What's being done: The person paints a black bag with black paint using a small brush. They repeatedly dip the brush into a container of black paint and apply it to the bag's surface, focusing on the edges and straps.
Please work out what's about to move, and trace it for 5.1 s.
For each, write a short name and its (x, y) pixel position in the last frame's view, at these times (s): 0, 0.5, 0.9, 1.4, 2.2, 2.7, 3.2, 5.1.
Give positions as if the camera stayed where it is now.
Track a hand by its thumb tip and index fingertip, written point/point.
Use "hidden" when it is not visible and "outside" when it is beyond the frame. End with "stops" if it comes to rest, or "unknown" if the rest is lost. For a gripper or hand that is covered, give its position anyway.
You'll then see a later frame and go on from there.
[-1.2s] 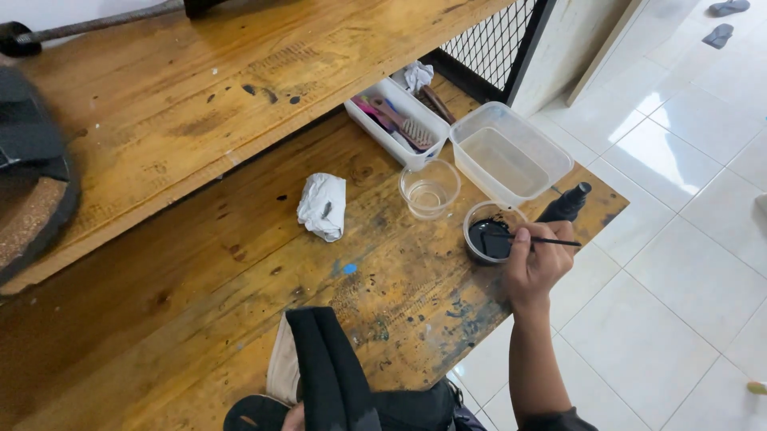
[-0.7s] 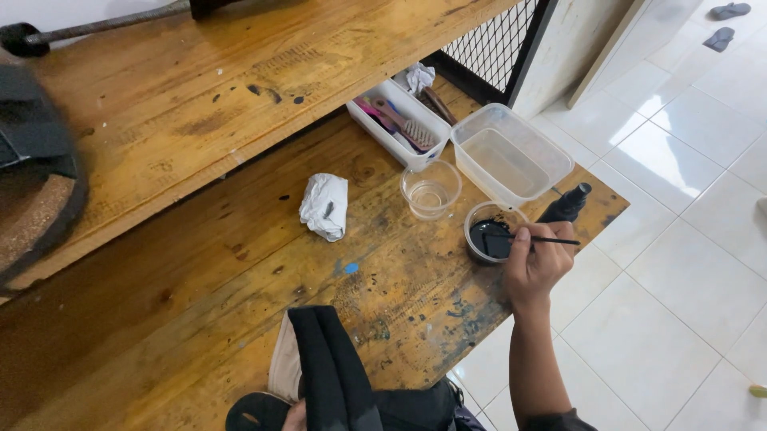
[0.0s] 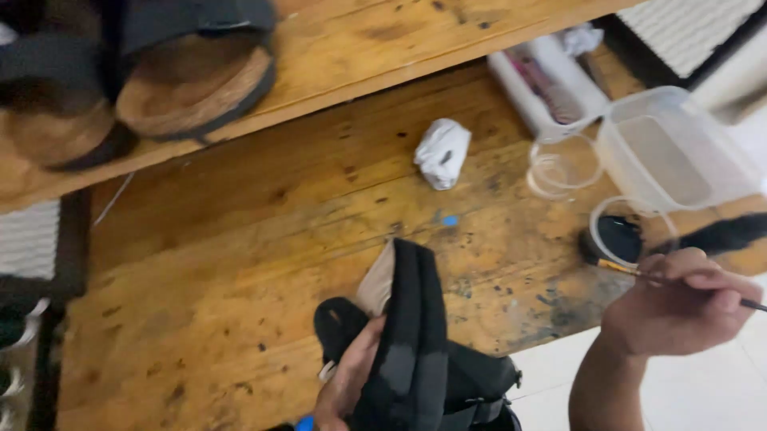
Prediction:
thin black paintbrush: (683, 286) (512, 345) (510, 350) (518, 373) (496, 412) (498, 414) (497, 402) (689, 257)
black bag with padded straps: (417, 371) (400, 386) (391, 388) (394, 386) (391, 387) (395, 386) (394, 387) hidden
left hand: (364, 377)/(399, 318) (334, 427)/(390, 319) stops
right hand: (725, 295)/(693, 284) (508, 353)/(489, 358) (498, 354)/(480, 358) (503, 381)/(486, 383) (471, 411)/(480, 410) (468, 413)/(484, 416) (490, 406)/(482, 403) (689, 245)/(664, 242)

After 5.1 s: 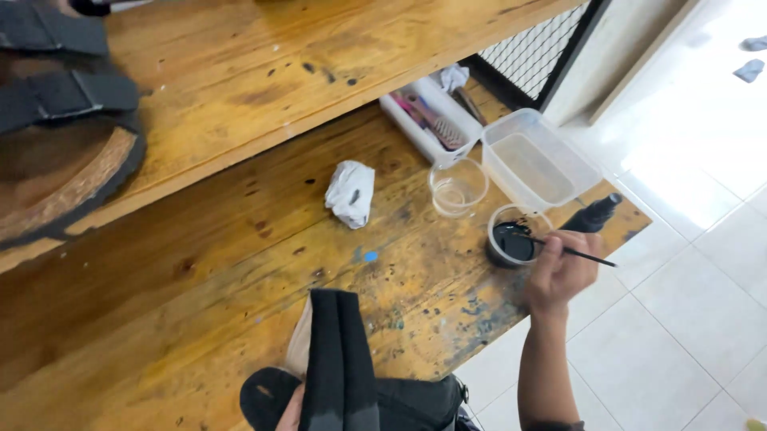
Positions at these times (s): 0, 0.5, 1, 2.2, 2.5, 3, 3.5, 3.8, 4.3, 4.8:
thin black paintbrush: (566, 249) (559, 247) (584, 266) (436, 369) (438, 394) (435, 423) (423, 430) outside (427, 412) (436, 407)
black bag with padded straps: hidden hidden (358, 391) outside stops
right hand: (562, 240)/(546, 240) (551, 235)/(542, 239) (585, 255)/(566, 253) (430, 379)/(417, 388) (428, 405)/(415, 411) outside outside outside (406, 427)/(393, 428) (415, 424)/(400, 430)

